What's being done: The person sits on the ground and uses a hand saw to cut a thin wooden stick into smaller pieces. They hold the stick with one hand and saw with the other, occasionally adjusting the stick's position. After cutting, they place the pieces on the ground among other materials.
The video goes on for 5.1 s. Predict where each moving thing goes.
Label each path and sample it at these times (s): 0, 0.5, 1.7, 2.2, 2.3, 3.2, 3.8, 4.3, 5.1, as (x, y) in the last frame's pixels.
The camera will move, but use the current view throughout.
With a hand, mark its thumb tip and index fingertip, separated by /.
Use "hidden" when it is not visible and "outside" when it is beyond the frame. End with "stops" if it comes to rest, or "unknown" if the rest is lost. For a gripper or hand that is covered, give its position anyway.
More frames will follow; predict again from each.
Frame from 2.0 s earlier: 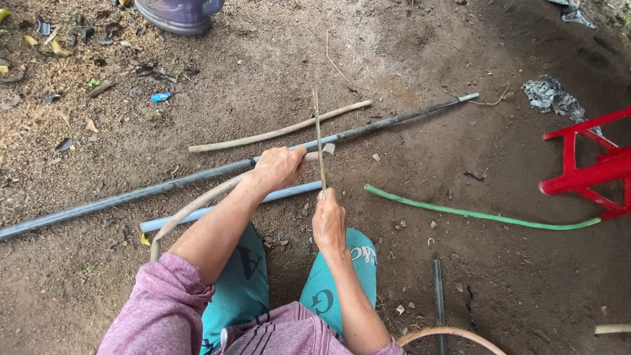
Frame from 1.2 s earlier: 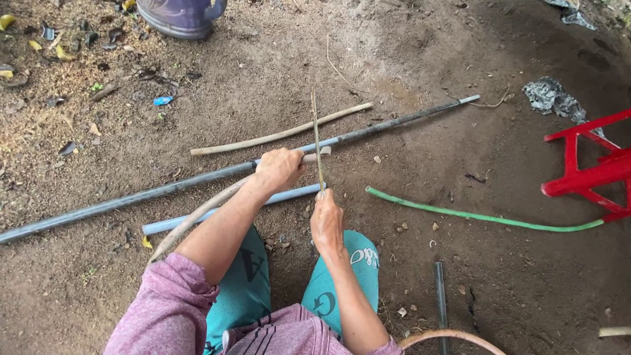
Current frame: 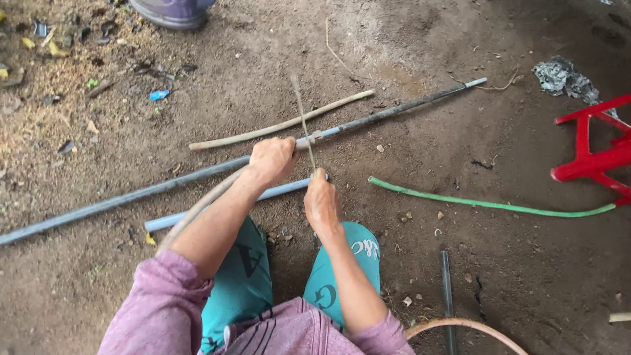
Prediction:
hand saw blade with taped handle: (307, 134) (305, 133) (295, 142) (307, 125) (305, 128) (307, 129) (302, 142) (306, 126) (304, 122)
kinked beige stick-like hose: (211, 197) (215, 193) (199, 184) (205, 186) (210, 185) (206, 189) (202, 185) (202, 188) (192, 190)
left hand: (296, 155)/(288, 155) (291, 159)/(286, 159) (278, 149)/(273, 149) (291, 153)/(284, 155) (291, 150)/(285, 153) (290, 152)/(287, 154) (285, 144)/(279, 146) (292, 154)/(285, 153) (287, 155)/(279, 156)
right hand: (316, 175)/(311, 181) (310, 177)/(309, 184) (306, 190)/(306, 191) (313, 170)/(309, 176) (312, 168)/(307, 175) (316, 171)/(309, 176) (314, 185)/(306, 193) (314, 170)/(308, 177) (309, 171)/(306, 173)

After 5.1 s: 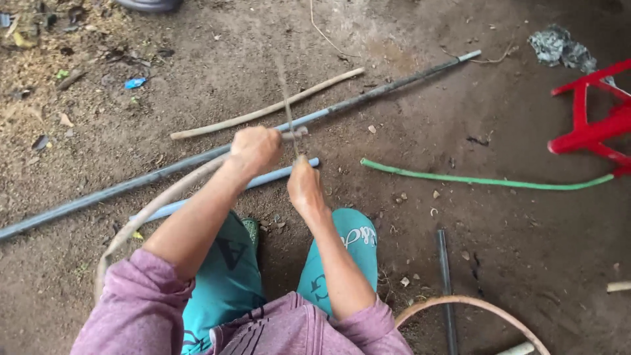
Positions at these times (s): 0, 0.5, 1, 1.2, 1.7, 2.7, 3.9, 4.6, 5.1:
hand saw blade with taped handle: (289, 114) (289, 127) (282, 139) (285, 114) (301, 104) (260, 177) (229, 143) stops
kinked beige stick-like hose: (177, 188) (189, 186) (189, 185) (187, 186) (195, 166) (180, 244) (157, 206) (163, 208) (161, 212)
left hand: (274, 149)/(266, 150) (272, 147)/(266, 151) (266, 145)/(258, 147) (275, 145)/(268, 151) (277, 141)/(274, 136) (249, 185)/(243, 189) (216, 146)/(211, 154) stops
right hand: (297, 164)/(294, 167) (301, 171)/(296, 176) (296, 183)/(292, 189) (298, 154)/(293, 162) (308, 152)/(301, 157) (276, 209)/(280, 214) (243, 170)/(245, 178) (242, 172)/(249, 175) (243, 173)/(248, 180)

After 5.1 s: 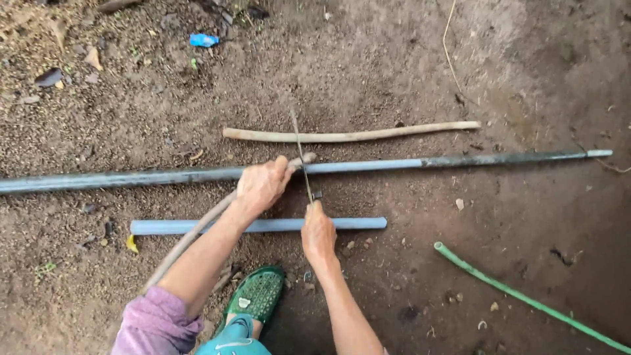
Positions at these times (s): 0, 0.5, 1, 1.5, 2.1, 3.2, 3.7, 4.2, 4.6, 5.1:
hand saw blade with taped handle: (303, 163) (268, 166) (261, 164) (224, 170) (213, 153) (208, 150) (214, 155) (214, 155) (213, 155) (209, 150)
kinked beige stick-like hose: (202, 223) (170, 233) (160, 243) (125, 258) (139, 257) (213, 177) stops
left hand: (290, 170)/(279, 173) (255, 172)/(243, 180) (247, 176)/(234, 183) (213, 185)/(201, 192) (214, 181)/(204, 191) (215, 177)/(205, 191) (215, 175)/(204, 190) stops
right hand: (310, 209)/(309, 215) (279, 210)/(278, 218) (277, 209)/(273, 213) (243, 213)/(245, 220) (240, 195)/(244, 202) (240, 189)/(245, 193) (246, 194)/(250, 201) (246, 192)/(250, 199) (247, 190)/(248, 199) (240, 191)/(244, 196)

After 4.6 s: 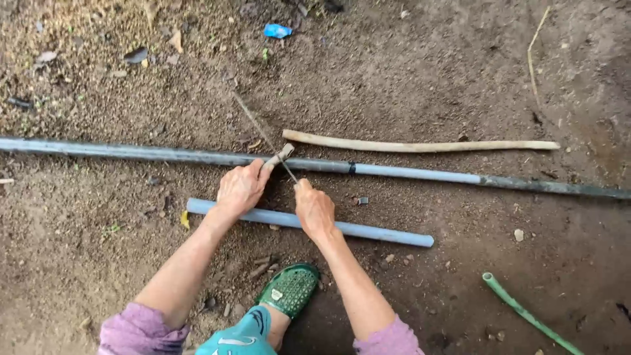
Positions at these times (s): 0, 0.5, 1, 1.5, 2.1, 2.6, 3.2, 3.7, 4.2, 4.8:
hand saw blade with taped handle: (271, 146) (272, 144) (340, 212) (449, 317) (450, 302) (468, 313) outside (514, 320) (449, 281) (449, 328)
kinked beige stick-like hose: (270, 165) (270, 167) (230, 242) (270, 256) (288, 247) (286, 242) (422, 266) (272, 243) (259, 194) (199, 154)
left hand: (270, 165)/(259, 181) (272, 164)/(260, 183) (316, 204)/(303, 206) (393, 244)/(376, 240) (403, 238)/(386, 232) (404, 245)/(387, 238) (431, 272)/(400, 272) (401, 285)/(378, 281) (377, 276)/(360, 266) (381, 241)/(374, 235)
right hand: (298, 185)/(297, 194) (293, 185)/(295, 191) (340, 233)/(339, 240) (402, 283)/(395, 284) (388, 294)/(389, 277) (395, 285)/(387, 295) (446, 316)/(435, 303) (400, 295)/(405, 286) (371, 281)/(372, 277) (401, 288)/(402, 286)

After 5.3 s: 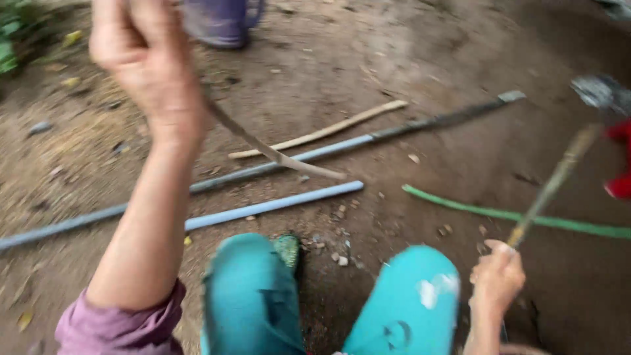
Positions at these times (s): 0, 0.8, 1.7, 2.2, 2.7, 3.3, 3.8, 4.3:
hand saw blade with taped handle: (547, 194) (423, 310) (450, 314) stops
kinked beige stick-like hose: (246, 136) (402, 209) (399, 231) (443, 242) (416, 242) (421, 249) (431, 250) (418, 248)
left hand: outside/(164, 17) (314, 130)/(333, 144) (303, 161)/(316, 172) (382, 190)/(390, 192) (337, 179)/(355, 196) (334, 184)/(353, 200) (339, 183)/(354, 195) (387, 191)/(373, 173)
right hand: (500, 250)/(489, 244) (413, 345)/(430, 349) (512, 266)/(479, 258) (523, 283)/(494, 275) (509, 276)/(482, 269) (493, 269)/(466, 264) (476, 266)/(465, 254) (482, 262)/(465, 257)

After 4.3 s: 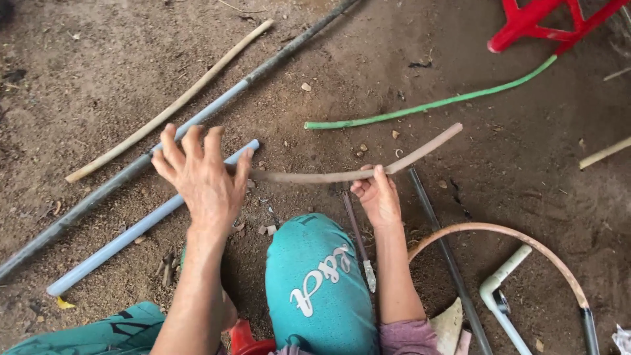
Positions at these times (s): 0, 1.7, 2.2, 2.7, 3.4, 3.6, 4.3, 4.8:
hand saw blade with taped handle: (360, 243) (358, 217) (364, 205) (376, 201) (348, 148) (233, 164) (157, 167) (180, 168)
kinked beige stick-like hose: (320, 178) hidden hidden (127, 122) outside (29, 216) (113, 246) (135, 236)
right hand: (379, 167)/(365, 167) (372, 264)/(376, 261) (363, 242)/(368, 240) (381, 222)/(374, 215) (346, 215)/(335, 206) (259, 219)/(249, 219) (208, 212)/(213, 211) (225, 209)/(232, 213)

